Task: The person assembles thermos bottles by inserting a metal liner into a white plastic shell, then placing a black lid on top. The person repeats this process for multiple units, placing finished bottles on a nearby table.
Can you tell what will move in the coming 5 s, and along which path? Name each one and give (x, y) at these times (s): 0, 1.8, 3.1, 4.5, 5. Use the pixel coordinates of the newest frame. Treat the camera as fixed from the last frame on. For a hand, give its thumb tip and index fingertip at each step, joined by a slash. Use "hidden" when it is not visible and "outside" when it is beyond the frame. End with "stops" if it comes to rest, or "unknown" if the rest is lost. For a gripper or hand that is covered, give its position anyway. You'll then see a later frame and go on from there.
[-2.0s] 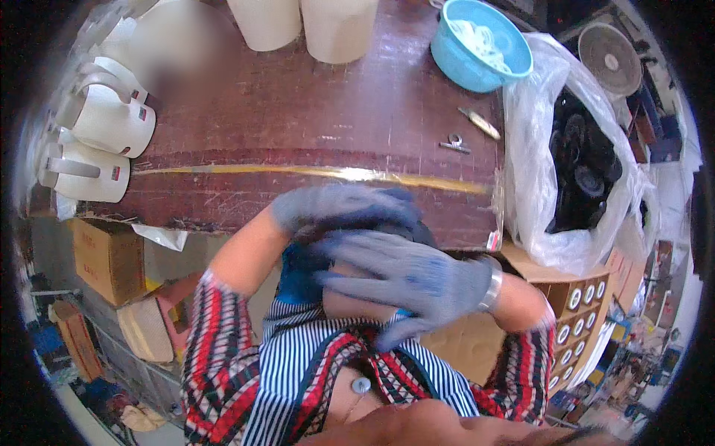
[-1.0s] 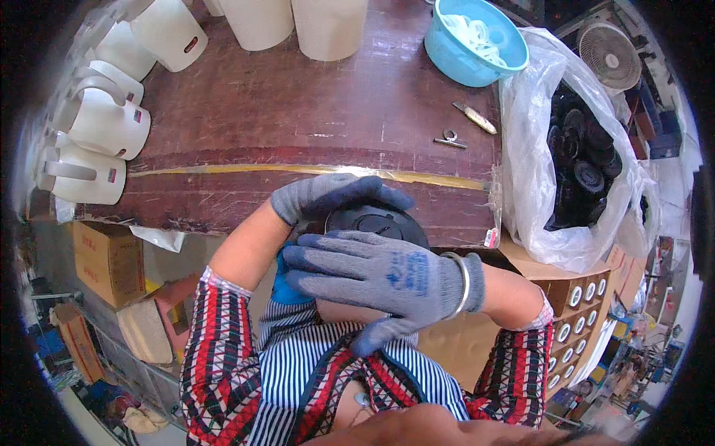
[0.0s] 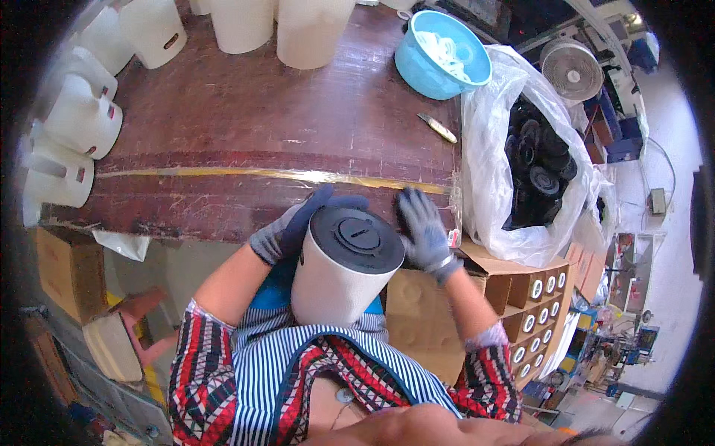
white thermos jug shell: (338, 277) (300, 308) (91, 150) (84, 115) (84, 115)
black round thermos base cap: (357, 237) (366, 316) (118, 187) hidden hidden
white thermos jug shell: (154, 30) (154, 30) (154, 30) (139, 41) (303, 238)
left hand: (331, 186)/(363, 200) (246, 259)/(249, 236) (90, 92)/(102, 65) (124, 36)/(99, 13) (234, 251)/(240, 223)
right hand: (389, 238)/(403, 195) (380, 341)/(375, 336) (378, 233)/(378, 224) (366, 224)/(382, 198) (318, 347)/(325, 335)

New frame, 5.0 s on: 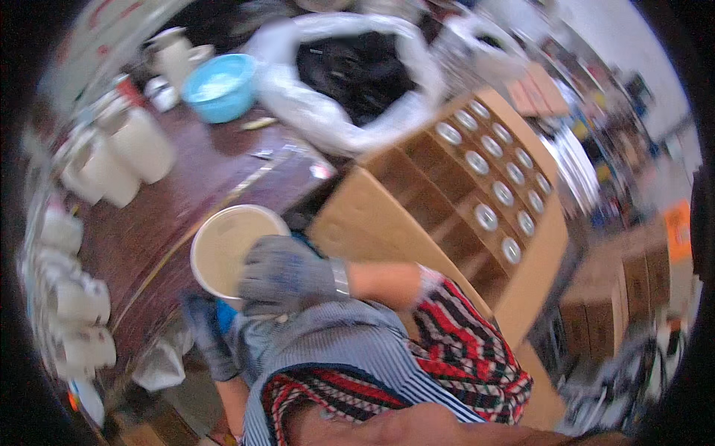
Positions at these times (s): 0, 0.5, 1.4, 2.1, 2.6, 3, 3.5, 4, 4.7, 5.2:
white thermos jug shell: (237, 259) (242, 270) (236, 262) (236, 262) (242, 255) (249, 258) (253, 259) stops
shiny silver thermos liner: (511, 251) (530, 236) (216, 169) (181, 185) (229, 219) (238, 230) (243, 235) (243, 236) (254, 246) (249, 256)
left hand: (207, 300)/(203, 284) (189, 244)/(195, 233) (191, 183)/(235, 142) (191, 183)/(193, 164) (236, 247)/(229, 211) (239, 263)/(236, 219) (241, 261)/(233, 217) (239, 263)/(233, 219) (217, 249)/(234, 226) (213, 242)/(225, 227)
right hand: (262, 307)/(251, 291) (499, 245)/(508, 229) (353, 189)/(349, 123) (217, 182)/(205, 135) (256, 237)/(227, 202) (261, 246)/(235, 217) (262, 248)/(232, 227) (265, 239)/(233, 233) (271, 245)/(236, 250) (255, 255)/(234, 254)

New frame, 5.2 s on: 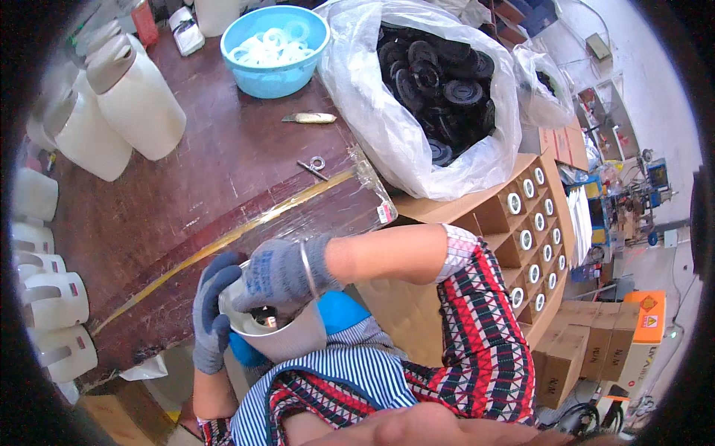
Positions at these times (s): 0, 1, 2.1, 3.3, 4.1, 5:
black round thermos base cap: hidden hidden (207, 272) (265, 292) stops
left hand: (228, 314)/(235, 271) (172, 284)/(172, 232) (239, 322)/(216, 260) (259, 318)/(254, 291) (267, 326)/(262, 300) (227, 302)/(245, 277)
right hand: (275, 314)/(247, 308) (436, 108)/(441, 88) (292, 212)/(277, 195) (310, 291)/(281, 278) (309, 294)/(279, 276) (318, 290)/(303, 292)

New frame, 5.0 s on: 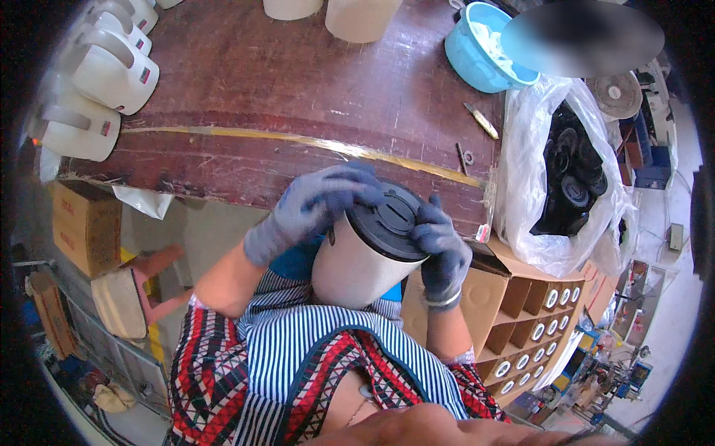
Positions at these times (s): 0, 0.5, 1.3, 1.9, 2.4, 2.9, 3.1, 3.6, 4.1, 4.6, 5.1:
left hand: (357, 207)/(375, 198) (379, 166)/(396, 169) (337, 176)/(368, 160) (366, 185)/(389, 175) (347, 173)/(366, 158) (380, 191)/(403, 182) (345, 200)/(369, 180) (381, 192)/(406, 192) (355, 189)/(381, 166) (377, 189)/(401, 183) (398, 204)/(424, 213)
right hand: (436, 254)/(414, 247) (331, 303)/(342, 248) (394, 298)/(405, 248) (368, 306)/(370, 264) (395, 277)/(413, 233) (330, 286)/(318, 252) (404, 303)/(409, 254) (389, 341)/(349, 267) (433, 325)/(393, 265) (416, 323)/(373, 259) (396, 299)/(354, 240)

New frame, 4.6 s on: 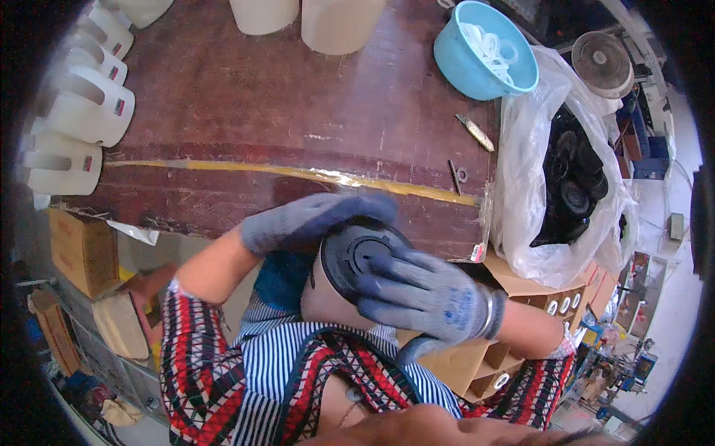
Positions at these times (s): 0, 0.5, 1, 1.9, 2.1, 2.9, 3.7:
white thermos jug shell: (337, 292) (354, 291) (340, 293) (338, 318) (357, 335) (172, 236) (100, 124)
black round thermos base cap: (366, 259) (372, 262) (356, 249) (402, 293) (430, 336) (284, 279) hidden
left hand: (360, 224)/(388, 213) (380, 245)/(411, 249) (335, 191)/(380, 208) (351, 258)/(374, 256) (360, 306)/(371, 277) (137, 151)/(142, 117) (111, 87)/(114, 73)
right hand: (400, 364)/(355, 303) (377, 347)/(333, 286) (419, 259)/(415, 237) (409, 302)/(401, 280) (440, 332)/(436, 321) (459, 195)/(457, 184) (445, 165)/(446, 152)

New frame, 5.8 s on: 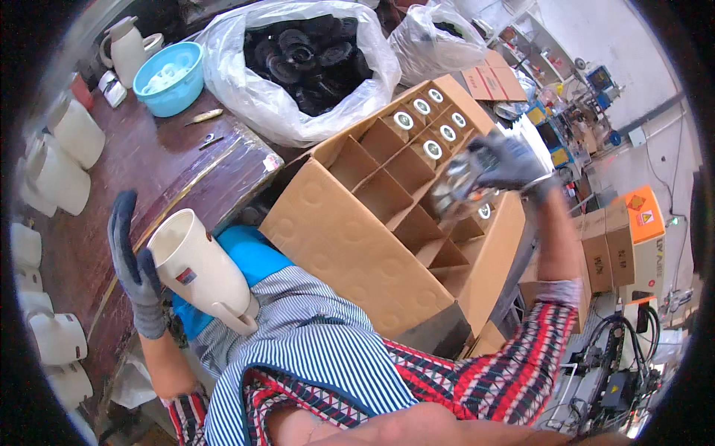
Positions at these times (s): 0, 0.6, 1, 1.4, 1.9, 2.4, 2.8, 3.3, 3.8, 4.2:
white thermos jug shell: (201, 271) (201, 271) (201, 271) (202, 272) (207, 270) (208, 279) (205, 280) (208, 279) (213, 277) (216, 275)
shiny silver thermos liner: (460, 187) (82, 170) (125, 176) (169, 213) (183, 228) (186, 239) (191, 241) (193, 246) (193, 250) (206, 259)
left hand: (145, 239)/(136, 198) (71, 187)/(99, 141) (109, 200)/(110, 154) (152, 241)/(155, 202) (154, 251)/(167, 215) (164, 251)/(163, 222) (155, 259)/(166, 223) (168, 257)/(162, 226) (167, 267)/(165, 231) (160, 271)/(170, 237)
right hand: (474, 175)/(471, 149) (144, 236)/(112, 183) (120, 157)/(103, 113) (190, 235)/(153, 176) (210, 244)/(164, 215) (203, 259)/(170, 220) (209, 254)/(175, 224) (211, 248)/(176, 232) (218, 247)/(171, 256) (224, 256)/(183, 259)

